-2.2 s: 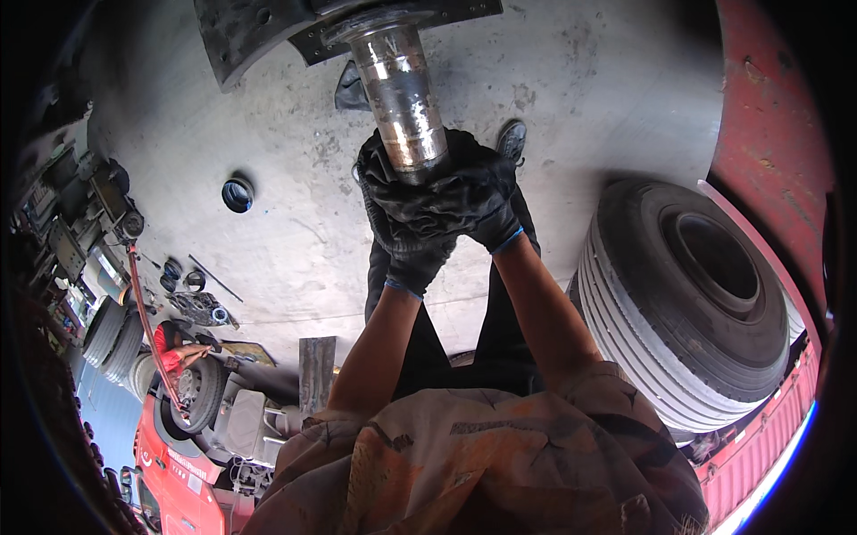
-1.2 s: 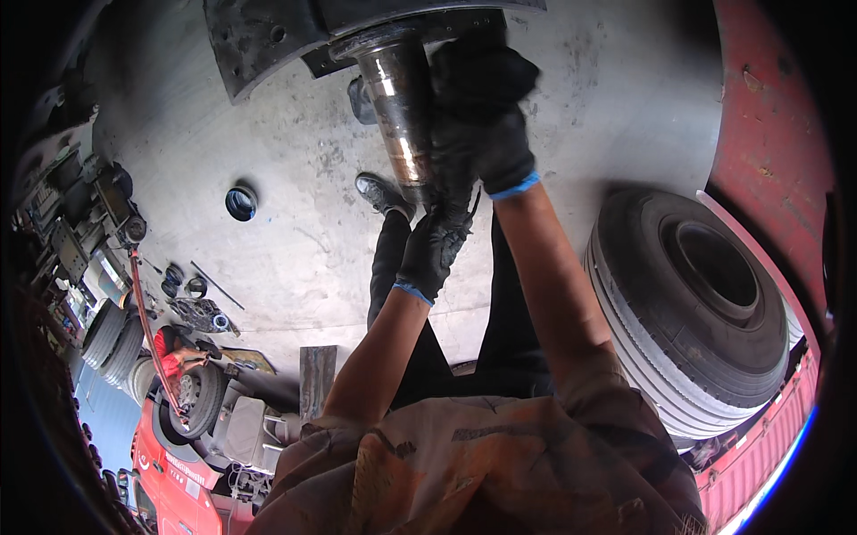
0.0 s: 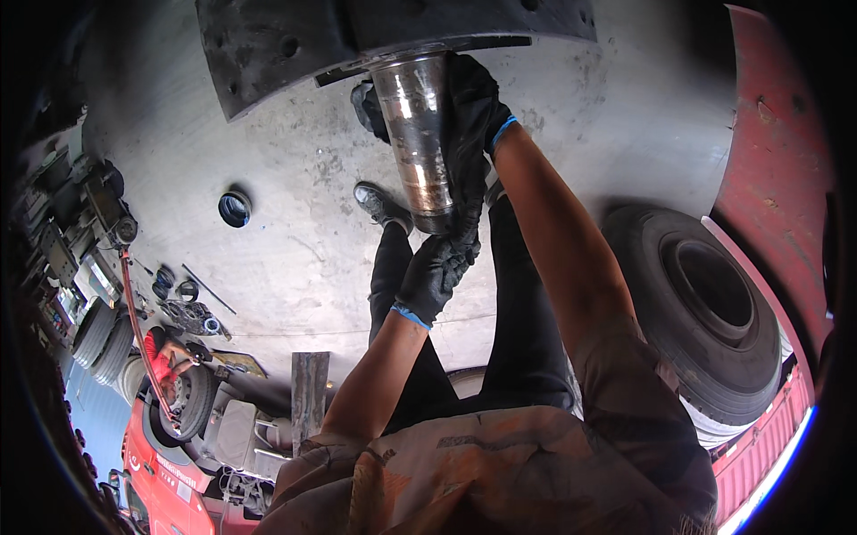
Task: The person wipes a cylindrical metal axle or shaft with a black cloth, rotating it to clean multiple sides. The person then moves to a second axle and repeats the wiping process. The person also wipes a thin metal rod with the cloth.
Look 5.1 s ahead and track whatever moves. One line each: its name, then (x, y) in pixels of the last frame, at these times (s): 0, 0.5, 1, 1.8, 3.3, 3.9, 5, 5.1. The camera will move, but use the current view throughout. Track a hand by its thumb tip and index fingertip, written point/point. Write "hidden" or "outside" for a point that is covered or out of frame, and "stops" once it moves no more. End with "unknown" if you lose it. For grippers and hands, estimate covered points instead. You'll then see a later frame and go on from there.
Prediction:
black cloth: (466, 140) (471, 162) (442, 231) (371, 362) (323, 431) (353, 435) (383, 445) (385, 443)
left hand: (453, 234)/(463, 219) (455, 236)/(455, 218) (405, 263)/(418, 251) (400, 422)/(393, 414) (320, 457)/(306, 451) (337, 460)/(336, 445) (370, 451)/(366, 444) (373, 449)/(370, 442)
right hand: (418, 88)/(425, 64) (432, 121)/(427, 108) (464, 156)/(449, 145) (379, 372)/(365, 354) (450, 373)/(444, 362) (534, 368)/(542, 349) (540, 380)/(539, 372) (529, 380)/(531, 375)

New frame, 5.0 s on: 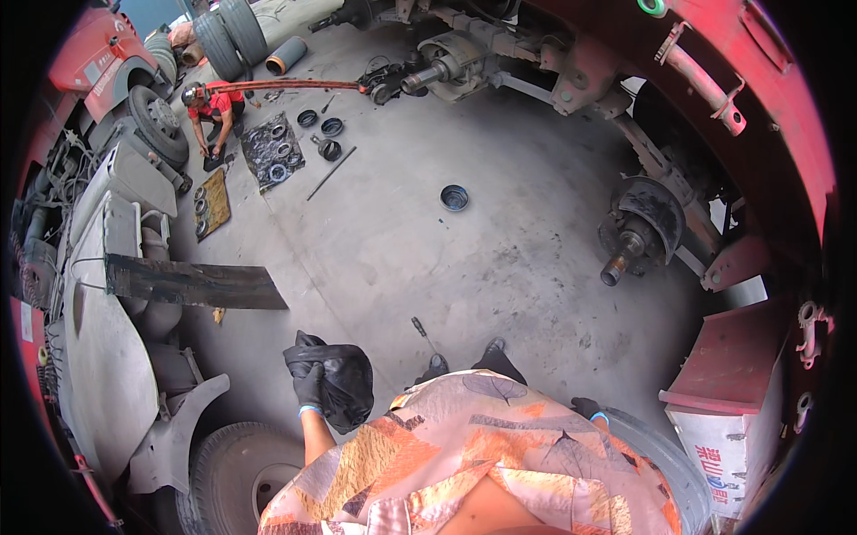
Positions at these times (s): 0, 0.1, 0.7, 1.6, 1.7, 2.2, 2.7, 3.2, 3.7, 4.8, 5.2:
black cloth: (337, 379) (339, 380) (355, 400) (321, 402) (327, 389) (287, 331) (286, 354) (288, 324) (266, 293) (242, 214) (244, 208)
left hand: (320, 363)/(315, 358) (323, 367)/(317, 362) (337, 414)/(329, 412) (310, 403)/(304, 404) (312, 394)/(306, 395) (278, 356)/(274, 354) (274, 363)/(269, 362) (284, 338)/(280, 340) (258, 303)/(254, 306) (228, 221)/(226, 223) (230, 212)/(227, 215)
right hand: (571, 408)/(571, 404) (570, 399)/(572, 397) (574, 358)/(572, 358) (550, 325)/(550, 331) (550, 326)/(549, 331) (492, 349)/(490, 357) (472, 328)/(474, 329) (509, 301)/(508, 294) (457, 183)/(461, 192) (415, 179)/(416, 189) (397, 144)/(400, 152)

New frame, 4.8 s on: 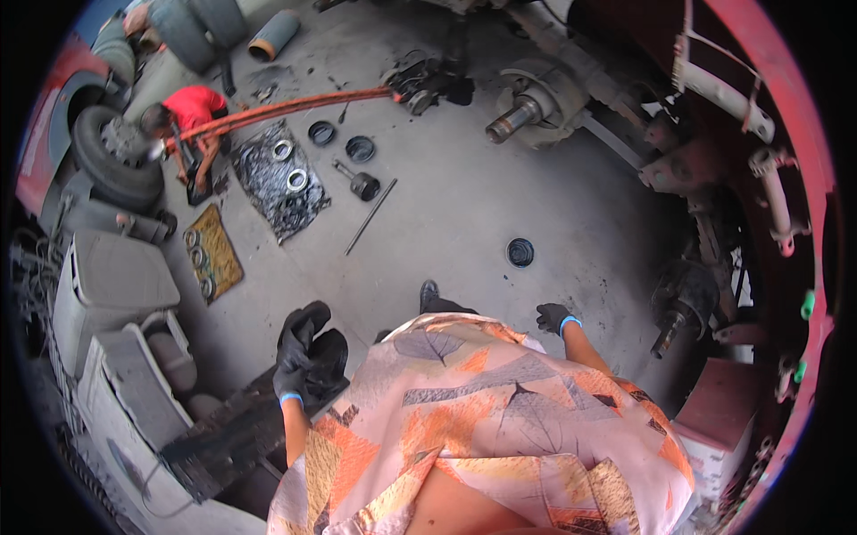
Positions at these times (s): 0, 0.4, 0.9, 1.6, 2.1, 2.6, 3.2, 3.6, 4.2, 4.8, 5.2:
black cloth: (315, 350) (312, 338) (272, 290) (269, 246) (273, 247) (270, 252) (263, 274) (254, 304) (258, 287) (266, 306) (258, 300)
left hand: (303, 368)/(296, 365) (298, 352)/(290, 350) (281, 286)/(277, 286) (268, 246)/(265, 244) (263, 259)/(259, 258) (255, 273)/(251, 272) (255, 290)/(251, 289) (255, 306)/(251, 305) (253, 296)/(249, 297) (260, 317)/(256, 318) (250, 316)/(246, 319)
right hand: (538, 308)/(536, 314) (523, 266)/(521, 271) (476, 280)/(479, 279) (505, 175)/(529, 168) (502, 180)/(525, 177) (506, 215)/(520, 205) (480, 231)/(481, 219) (473, 259)/(476, 252) (455, 228)/(460, 224) (455, 231)/(460, 227) (467, 239)/(468, 235)

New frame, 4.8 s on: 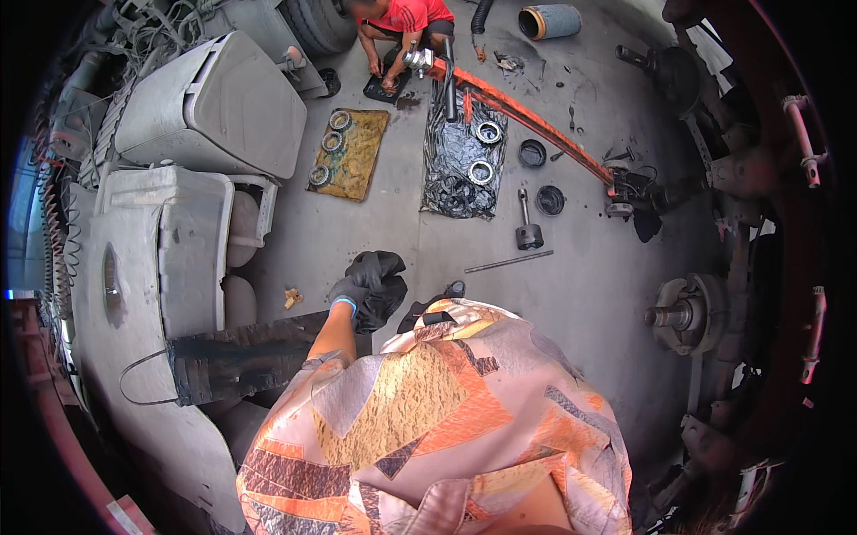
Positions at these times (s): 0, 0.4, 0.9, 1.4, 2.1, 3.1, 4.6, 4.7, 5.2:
black cloth: (376, 285) (374, 275) (357, 268) (342, 223) (328, 103) outside outside outside outside
left hand: (365, 292)/(357, 284) (356, 285)/(347, 280) (331, 273)/(324, 264) (310, 218)/(307, 205) (293, 105)/(296, 96) outside outside outside outside
right hand: (569, 364)/(572, 361) (567, 372)/(570, 368) (576, 366)/(572, 367) (572, 349)/(566, 353) (512, 318)/(515, 320) (515, 136)/(517, 142) (551, 73)/(550, 83) (557, 81)/(556, 90) (568, 99)/(566, 104)

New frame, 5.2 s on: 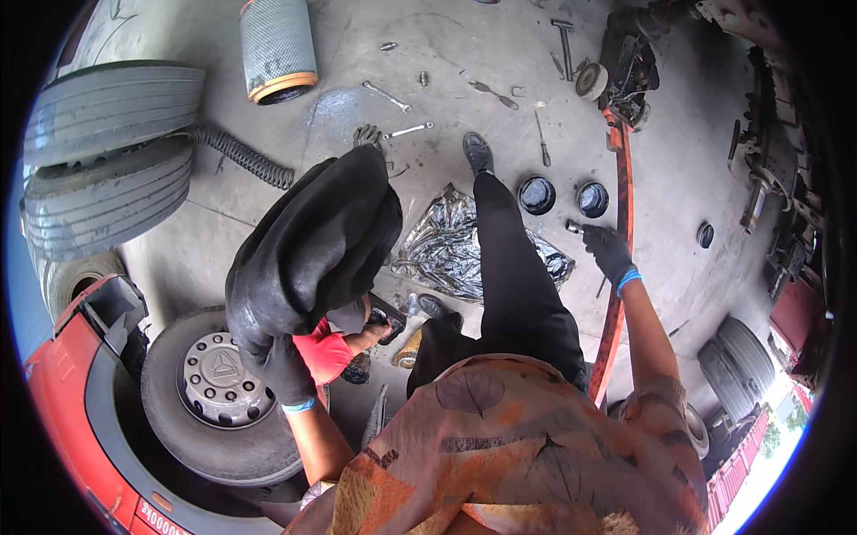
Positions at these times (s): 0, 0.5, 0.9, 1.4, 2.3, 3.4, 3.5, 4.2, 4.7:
black cloth: (316, 243) (332, 133) (352, 61) (347, 15) outside outside outside outside outside
left hand: (277, 325)/(259, 314) (266, 232)/(267, 219) (280, 137)/(280, 118) (279, 23)/outside outside outside outside outside outside
right hand: (585, 233)/(582, 227) (608, 191)/(599, 190) (510, 97)/(500, 70) (423, 47)/(422, 28) outside outside outside outside outside

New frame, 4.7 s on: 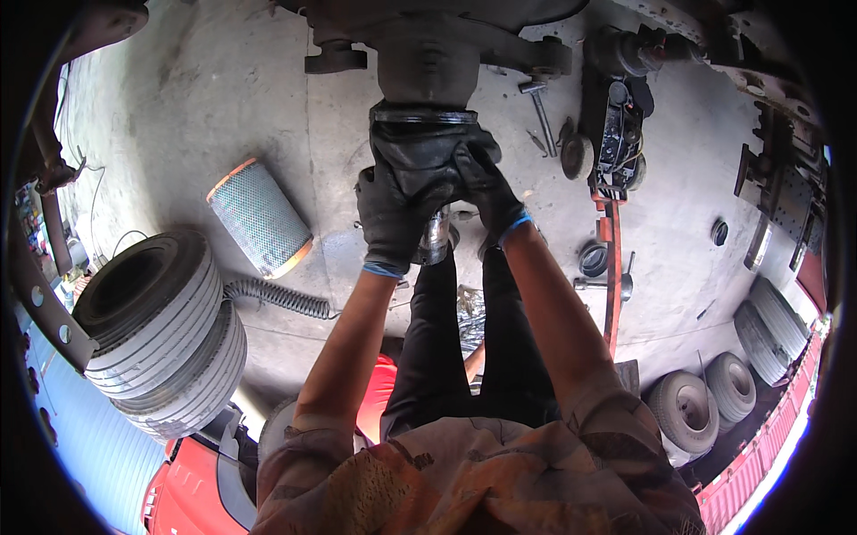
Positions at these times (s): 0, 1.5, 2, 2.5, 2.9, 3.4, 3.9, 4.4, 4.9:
black cloth: (428, 158) (419, 160) (425, 167) (415, 178) (417, 229) (419, 256) (373, 282) (319, 267) (430, 171)
left hand: (443, 189)/(399, 164) (433, 150)/(413, 126) (391, 146)/(409, 136) (408, 160)/(414, 149) (412, 228)/(403, 205) (415, 254)/(409, 229) (345, 289)/(348, 284) (297, 275)/(310, 251) (463, 208)/(438, 164)
right hand: (458, 164)/(458, 149) (460, 146)/(448, 138) (438, 150)/(446, 146) (446, 159)/(442, 157) (440, 222)/(438, 215) (446, 256)/(447, 249) (403, 290)/(397, 276) (451, 292)/(439, 273) (482, 297)/(474, 277)

